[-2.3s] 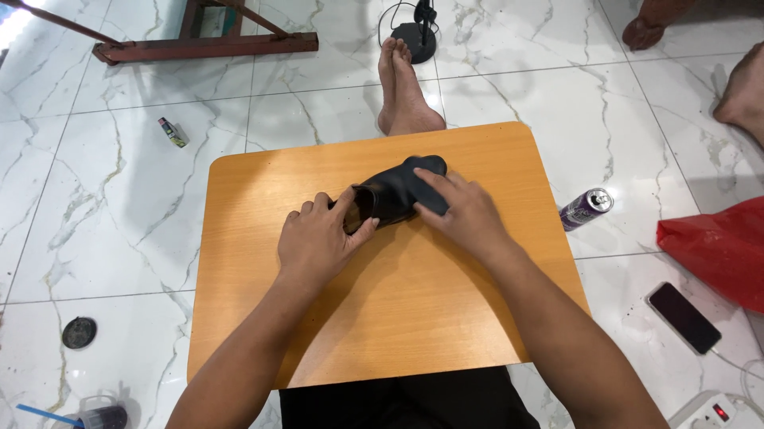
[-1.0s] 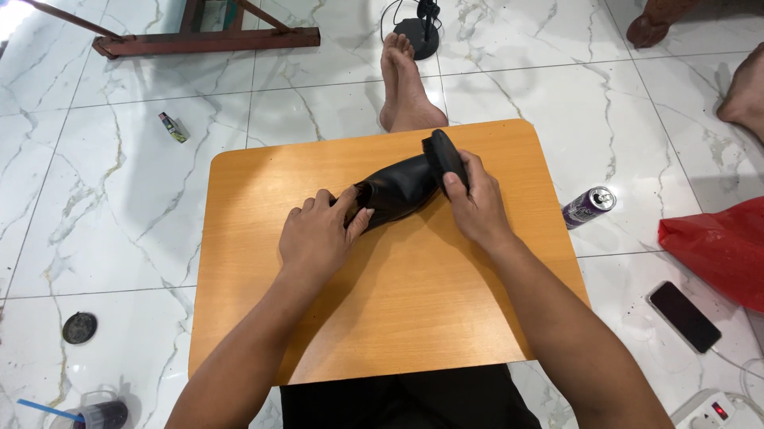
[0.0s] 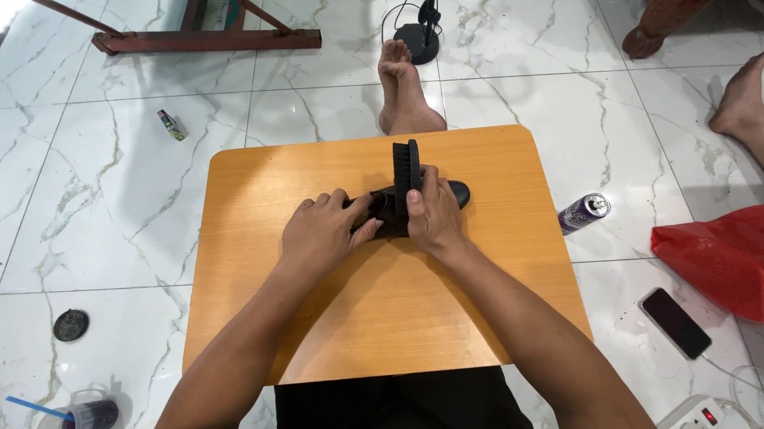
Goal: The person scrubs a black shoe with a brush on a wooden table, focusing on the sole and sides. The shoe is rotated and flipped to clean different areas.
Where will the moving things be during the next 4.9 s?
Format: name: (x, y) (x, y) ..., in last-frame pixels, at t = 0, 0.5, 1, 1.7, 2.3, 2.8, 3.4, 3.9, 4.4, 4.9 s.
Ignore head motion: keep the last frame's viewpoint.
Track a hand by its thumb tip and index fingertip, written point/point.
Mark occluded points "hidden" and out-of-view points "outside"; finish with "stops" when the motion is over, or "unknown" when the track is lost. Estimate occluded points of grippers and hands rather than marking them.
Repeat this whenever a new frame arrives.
black leather shoe: (392, 210) (391, 208) (392, 208) (393, 209) (393, 209) (388, 192) stops
black shoe brush: (407, 174) (403, 166) (405, 161) (411, 170) (410, 169) (442, 159) (406, 189) (414, 183) (439, 169) (431, 170)
left hand: (377, 220)/(365, 200) (375, 219)/(365, 200) (378, 219)/(367, 198) (378, 220)/(365, 198) (377, 221)/(366, 199) (368, 209)/(352, 192) stops
right hand: (415, 190)/(411, 176) (403, 185)/(411, 165) (409, 181)/(418, 166) (412, 191)/(416, 167) (405, 195)/(418, 165) (438, 173)/(452, 142) (407, 211)/(405, 169) (413, 201)/(404, 161) (429, 187)/(433, 151) (429, 189)/(430, 150)

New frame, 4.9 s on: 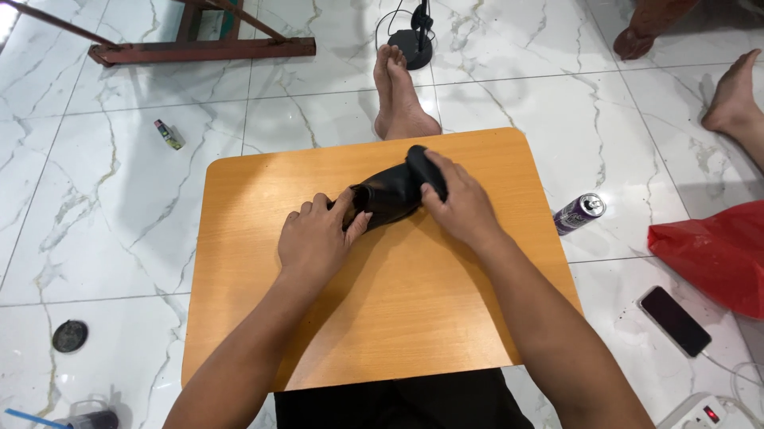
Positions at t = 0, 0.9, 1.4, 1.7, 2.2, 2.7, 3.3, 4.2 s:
black shoe brush: (426, 173) (423, 179) (415, 186) (437, 169) (429, 174) (424, 179) (404, 193) (400, 192)
right hand: (424, 192)/(424, 154) (425, 197)/(420, 163) (417, 201)/(411, 167) (435, 185)/(433, 151) (427, 193)/(429, 156) (425, 198)/(425, 161) (408, 214)/(400, 176) (401, 215)/(395, 173)

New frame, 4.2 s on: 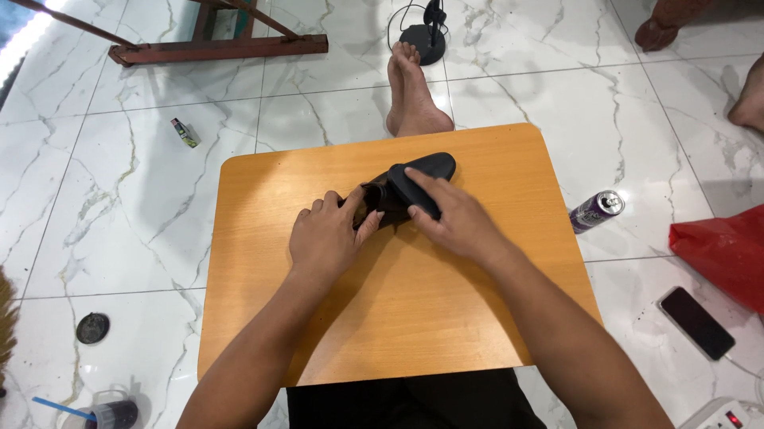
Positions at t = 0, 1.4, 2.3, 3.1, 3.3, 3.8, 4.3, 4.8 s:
black shoe brush: (413, 191) (413, 196) (425, 193) (452, 171) (433, 186) (446, 179) (428, 189) (430, 188)
right hand: (413, 214)/(407, 171) (413, 208)/(410, 175) (420, 203)/(416, 173) (445, 175)/(451, 155) (429, 189)/(433, 164) (440, 180)/(449, 159) (430, 190)/(430, 171) (430, 188)/(431, 170)

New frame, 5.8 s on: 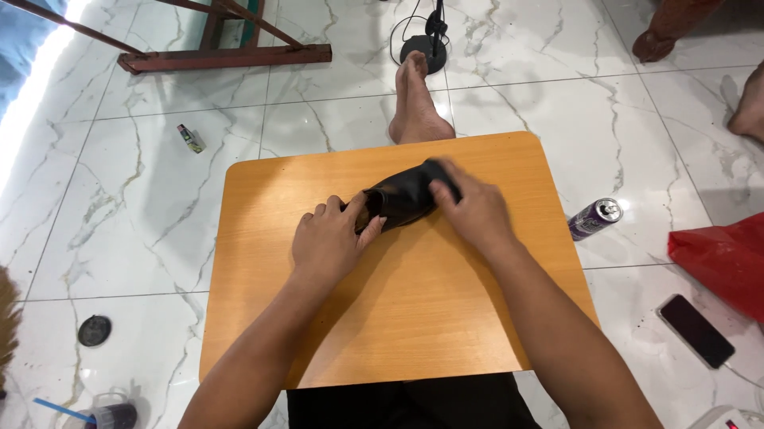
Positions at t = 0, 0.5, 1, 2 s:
black shoe brush: (442, 180) (448, 172) (427, 192) (446, 184)
right hand: (432, 188)/(439, 161) (438, 182)/(451, 153) (417, 206)/(420, 168) (436, 197)/(434, 170)

